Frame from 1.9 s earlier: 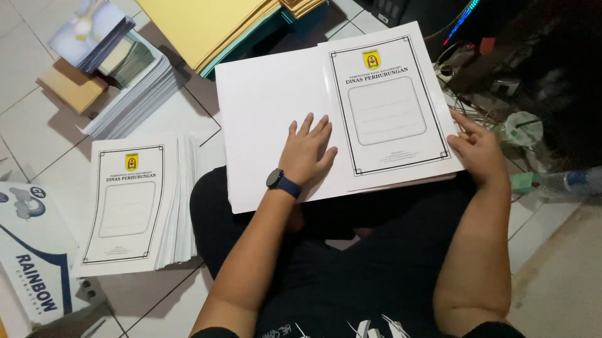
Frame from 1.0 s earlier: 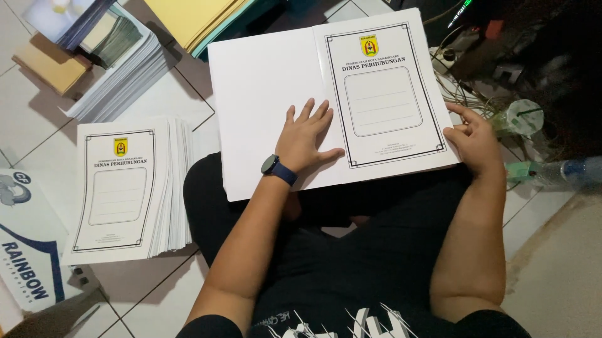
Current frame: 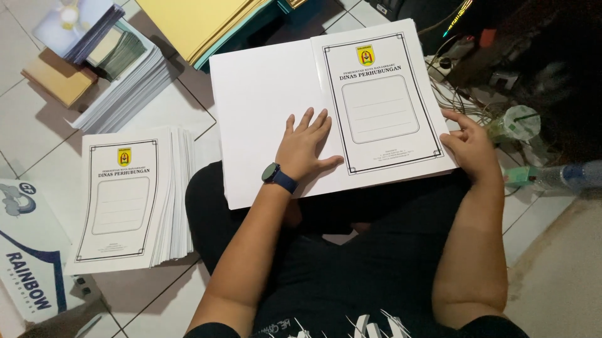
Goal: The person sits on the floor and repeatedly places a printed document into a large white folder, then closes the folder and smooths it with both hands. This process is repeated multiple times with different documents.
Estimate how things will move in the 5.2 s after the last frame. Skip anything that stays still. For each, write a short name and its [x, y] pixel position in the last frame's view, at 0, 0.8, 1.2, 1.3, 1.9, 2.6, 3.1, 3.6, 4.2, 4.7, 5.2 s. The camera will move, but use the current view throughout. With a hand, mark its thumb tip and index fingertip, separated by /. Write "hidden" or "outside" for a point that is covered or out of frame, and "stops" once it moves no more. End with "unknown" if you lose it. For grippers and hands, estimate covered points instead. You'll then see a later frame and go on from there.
white folder with printed cover: [379, 106] [383, 108] [389, 98] [383, 95] [332, 116] [334, 118] [328, 119] [324, 121] stops
left hand: [341, 160]/[331, 118] [346, 160]/[331, 121] [344, 154]/[331, 121] [337, 147]/[331, 121] [308, 131]/[314, 110] [326, 147]/[322, 122] [323, 125]/[324, 105] [317, 124]/[315, 101] [314, 122]/[311, 99] [311, 120]/[308, 98] [311, 120]/[306, 98]
right hand: [444, 138]/[441, 112] [444, 130]/[448, 109] [498, 110]/[452, 91] [468, 107]/[431, 102] [344, 154]/[336, 133] [334, 162]/[333, 133] [334, 154]/[330, 130] [324, 117]/[319, 91] [319, 119]/[316, 90] [315, 100]/[314, 74] [311, 97]/[312, 71]

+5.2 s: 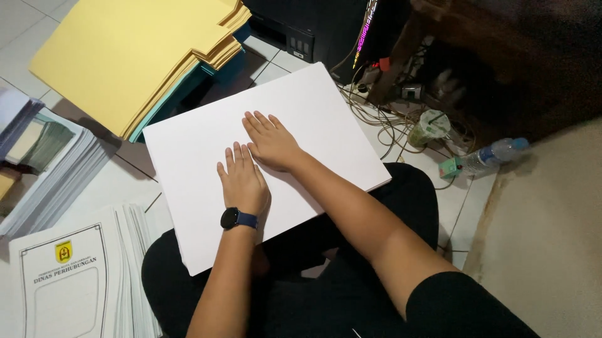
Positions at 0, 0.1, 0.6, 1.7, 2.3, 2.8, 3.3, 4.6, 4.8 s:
left hand: [254, 167]/[245, 148] [254, 168]/[245, 148] [254, 169]/[245, 150] [276, 168]/[261, 149] [256, 116]/[249, 101] [271, 143]/[257, 126] [293, 185]/[277, 165] [291, 187]/[276, 166] [287, 188]/[266, 170]
right hand: [249, 146]/[244, 122] [245, 137]/[241, 114] [245, 135]/[241, 114] [276, 129]/[282, 105] [277, 127]/[284, 104] [276, 128]/[283, 104] [288, 142]/[296, 117] [305, 147]/[319, 120] [268, 165]/[264, 137]

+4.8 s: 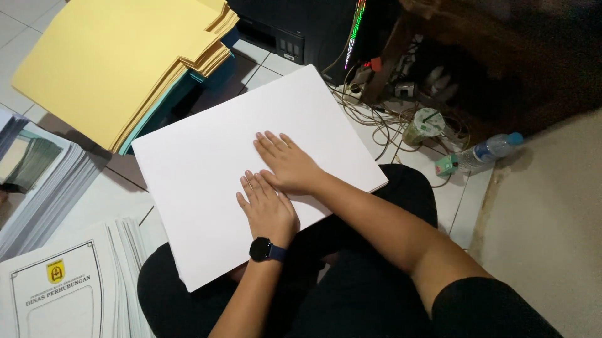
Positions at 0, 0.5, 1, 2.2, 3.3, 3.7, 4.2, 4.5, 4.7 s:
left hand: [280, 193]/[258, 176] [281, 195]/[259, 176] [280, 193]/[261, 172] [252, 133]/[238, 118] [269, 175]/[256, 154] [250, 174]/[237, 156] [248, 176]/[235, 157] [248, 175]/[235, 155] [254, 175]/[238, 156]
right hand: [260, 171]/[255, 142] [222, 116]/[220, 98] [307, 118]/[324, 96] [314, 121]/[328, 100] [316, 123]/[327, 102] [270, 161]/[263, 136] [235, 132]/[229, 111] [256, 110]/[264, 89] [303, 104]/[316, 84]

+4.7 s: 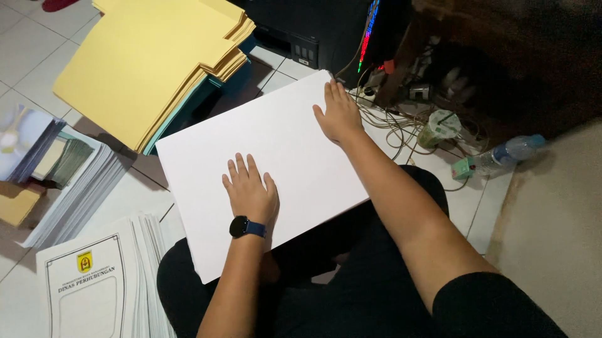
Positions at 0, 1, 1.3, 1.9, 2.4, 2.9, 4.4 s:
left hand: [265, 175]/[250, 157] [256, 101]/[242, 92] [264, 123]/[248, 109] [301, 215]/[282, 188] [291, 214]/[269, 189] [293, 214]/[270, 189] [274, 147]/[266, 130]
right hand: [313, 107]/[327, 88] [324, 119]/[335, 96] [322, 119]/[334, 97] [320, 127]/[330, 104] [263, 172]/[254, 148] [277, 110]/[277, 91] [320, 134]/[324, 110]

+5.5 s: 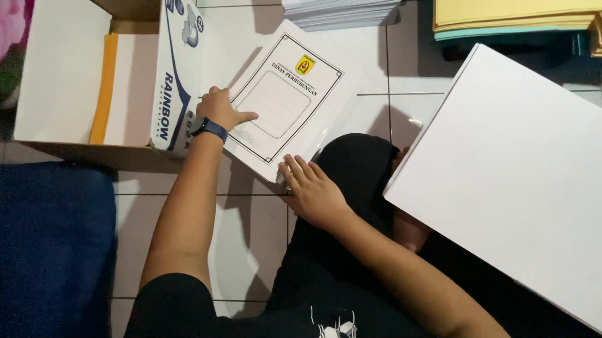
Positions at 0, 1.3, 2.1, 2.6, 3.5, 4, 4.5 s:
white folder with printed cover: [279, 103] [313, 37] outside outside outside outside outside
left hand: [258, 119]/[227, 99] [227, 54]/[223, 52] [548, 194]/[548, 168] [534, 227]/[559, 188] [531, 230]/[555, 188] [528, 230]/[552, 187] [526, 232]/[551, 187]
right hand: [286, 202]/[280, 165] [328, 185]/[342, 149] outside outside outside outside outside

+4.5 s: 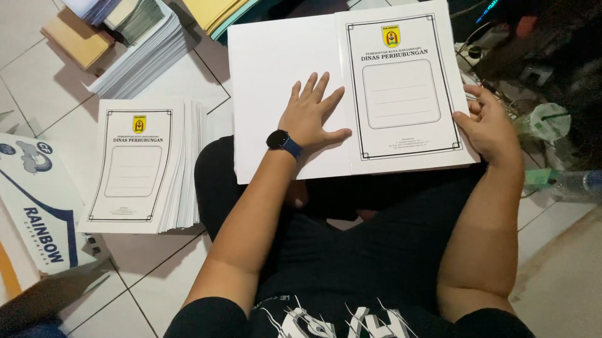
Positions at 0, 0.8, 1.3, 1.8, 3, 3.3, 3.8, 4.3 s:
white folder with printed cover: [401, 90] [402, 76] [403, 88] [401, 90] stops
left hand: [350, 133]/[344, 89] [343, 123]/[343, 90] [348, 133]/[343, 92] stops
right hand: [456, 113]/[463, 89] [492, 87]/[473, 63] [467, 109]/[473, 77] [455, 111]/[466, 90] [465, 105]/[466, 96] [458, 109]/[461, 102] [452, 121]/[467, 121] [463, 119]/[469, 117]

